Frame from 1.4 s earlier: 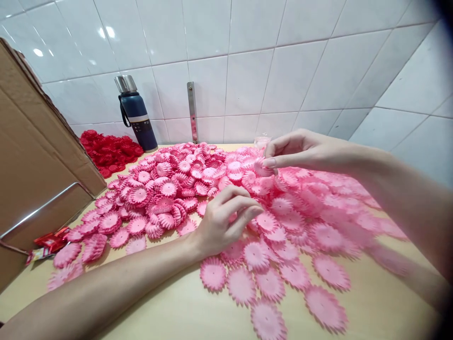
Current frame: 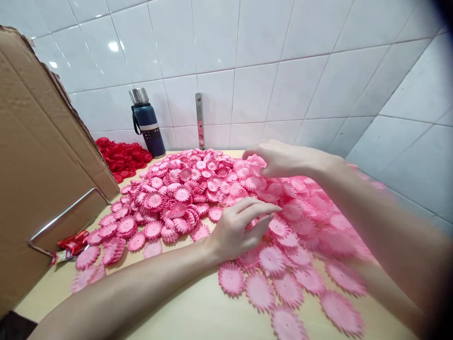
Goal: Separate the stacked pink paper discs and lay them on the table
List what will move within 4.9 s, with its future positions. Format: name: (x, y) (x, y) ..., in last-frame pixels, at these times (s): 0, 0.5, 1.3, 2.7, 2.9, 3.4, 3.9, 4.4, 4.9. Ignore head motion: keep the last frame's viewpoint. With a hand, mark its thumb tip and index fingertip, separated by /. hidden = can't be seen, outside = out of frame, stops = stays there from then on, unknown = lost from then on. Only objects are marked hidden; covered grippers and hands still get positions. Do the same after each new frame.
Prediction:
left hand: (273, 219)/(283, 213) (276, 226)/(288, 221) (254, 197)/(248, 172) (287, 242)/(302, 221) (289, 245)/(303, 228) (291, 248)/(302, 230) stops
right hand: (262, 171)/(243, 161) (234, 177)/(228, 175) (255, 178)/(244, 173) (248, 169)/(246, 172) (251, 181)/(237, 174) (235, 177)/(224, 175) (239, 164)/(234, 156) (232, 177)/(217, 177) (234, 182)/(227, 179)

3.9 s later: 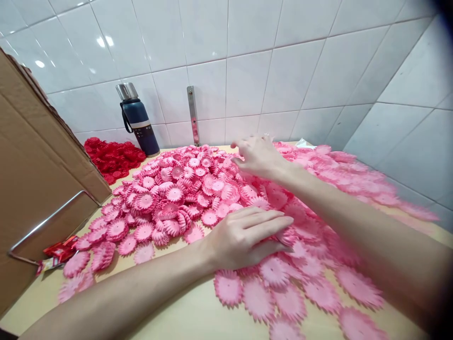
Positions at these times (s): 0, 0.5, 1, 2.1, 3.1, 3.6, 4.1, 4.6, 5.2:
pink paper disc stack: hidden hidden hidden hidden hidden hidden hidden (265, 213) (269, 227)
left hand: (289, 248)/(296, 227) (288, 245)/(295, 226) (289, 247)/(295, 226) (214, 149)/(205, 125) (281, 213)/(272, 207) (256, 210)/(249, 194) (270, 234)/(256, 202) (259, 221)/(265, 211) (267, 244)/(268, 220)
right hand: (232, 160)/(227, 152) (225, 174)/(211, 174) (228, 179)/(220, 176) (246, 157)/(244, 157) (280, 160)/(274, 156) unknown

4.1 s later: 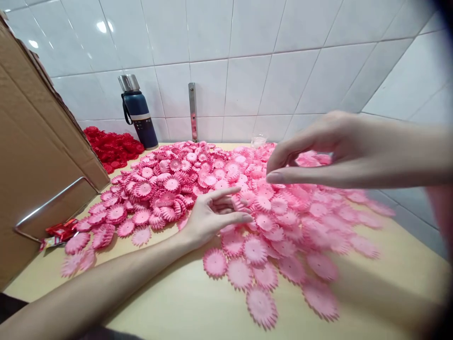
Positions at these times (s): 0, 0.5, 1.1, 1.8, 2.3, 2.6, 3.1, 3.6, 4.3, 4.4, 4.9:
pink paper disc stack: hidden (251, 203) (253, 213) (256, 213) (256, 216) (257, 213) (253, 210) (254, 212) (255, 216) stops
left hand: (253, 219)/(244, 193) (246, 210)/(252, 202) (251, 228)/(253, 208) (253, 228)/(255, 207) (256, 230)/(256, 208) (257, 230)/(257, 208) (253, 220)/(248, 214) (252, 223)/(248, 224) (254, 230)/(253, 228) (254, 231)/(253, 228) (262, 241)/(253, 233)
right hand: (264, 191)/(274, 196) (264, 206)/(267, 222) (262, 221)/(260, 227) (262, 225)/(258, 232) (263, 224)/(260, 233) (265, 222)/(265, 231) (263, 220)/(257, 224) (261, 221)/(255, 227) (265, 217)/(261, 222) stops

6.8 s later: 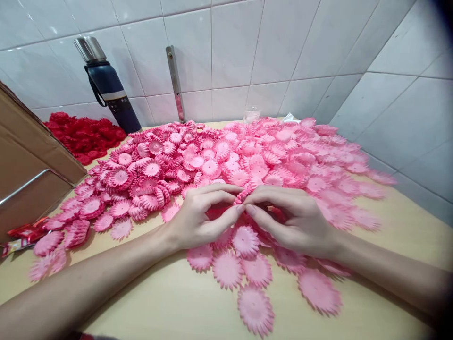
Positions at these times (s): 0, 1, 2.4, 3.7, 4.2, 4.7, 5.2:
pink paper disc stack: (244, 195) (218, 175) (245, 194) (244, 196) (245, 194) (244, 193) (212, 172)
left hand: (243, 211)/(246, 208) (208, 177)/(209, 187) (238, 207)/(238, 209) (240, 208)/(242, 208) (239, 204)/(242, 207) (238, 202)/(241, 205) (208, 173)/(211, 179)
right hand: (250, 207)/(243, 212) (273, 179)/(271, 190) (256, 192)/(258, 200) (250, 204)/(245, 211) (254, 201)/(251, 207) (247, 203)/(249, 208) (270, 170)/(272, 179)

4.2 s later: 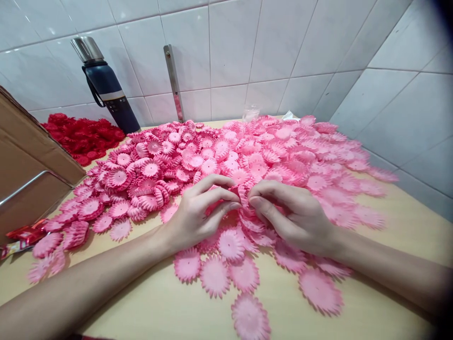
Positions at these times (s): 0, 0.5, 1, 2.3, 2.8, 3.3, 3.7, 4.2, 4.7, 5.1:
pink paper disc stack: (244, 194) (243, 192) (211, 171) (239, 198) (243, 196) (246, 194) (244, 194) (242, 195) stops
left hand: (238, 204)/(241, 206) (237, 202)/(240, 204) (207, 172)/(210, 179) (237, 208)/(243, 205) (238, 205)/(243, 204) (237, 204)/(243, 204) (236, 201)/(241, 202) (241, 208)/(243, 206) (239, 208)/(242, 207) (236, 207)/(242, 206)
right hand: (253, 200)/(251, 207) (247, 202)/(249, 207) (269, 169)/(272, 178) (250, 205)/(243, 209) (254, 204)/(248, 209) (257, 200)/(252, 207) (248, 204)/(248, 207) (250, 202)/(246, 207) (249, 204)/(242, 207) (248, 204)/(241, 208)

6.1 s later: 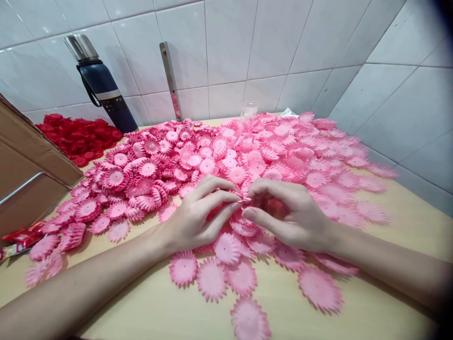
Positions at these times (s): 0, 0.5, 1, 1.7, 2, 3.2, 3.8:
left hand: (236, 207)/(243, 205) (231, 200)/(242, 194) (227, 194)/(236, 187) (225, 195)/(241, 186) (237, 208)/(251, 196) (236, 209)/(248, 186) (242, 213)/(250, 193)
right hand: (243, 209)/(249, 207) (255, 197)/(260, 203) (251, 198)/(265, 197) (248, 199)/(258, 193) (241, 215)/(246, 203) (244, 208)/(245, 196) (246, 209)/(242, 208)

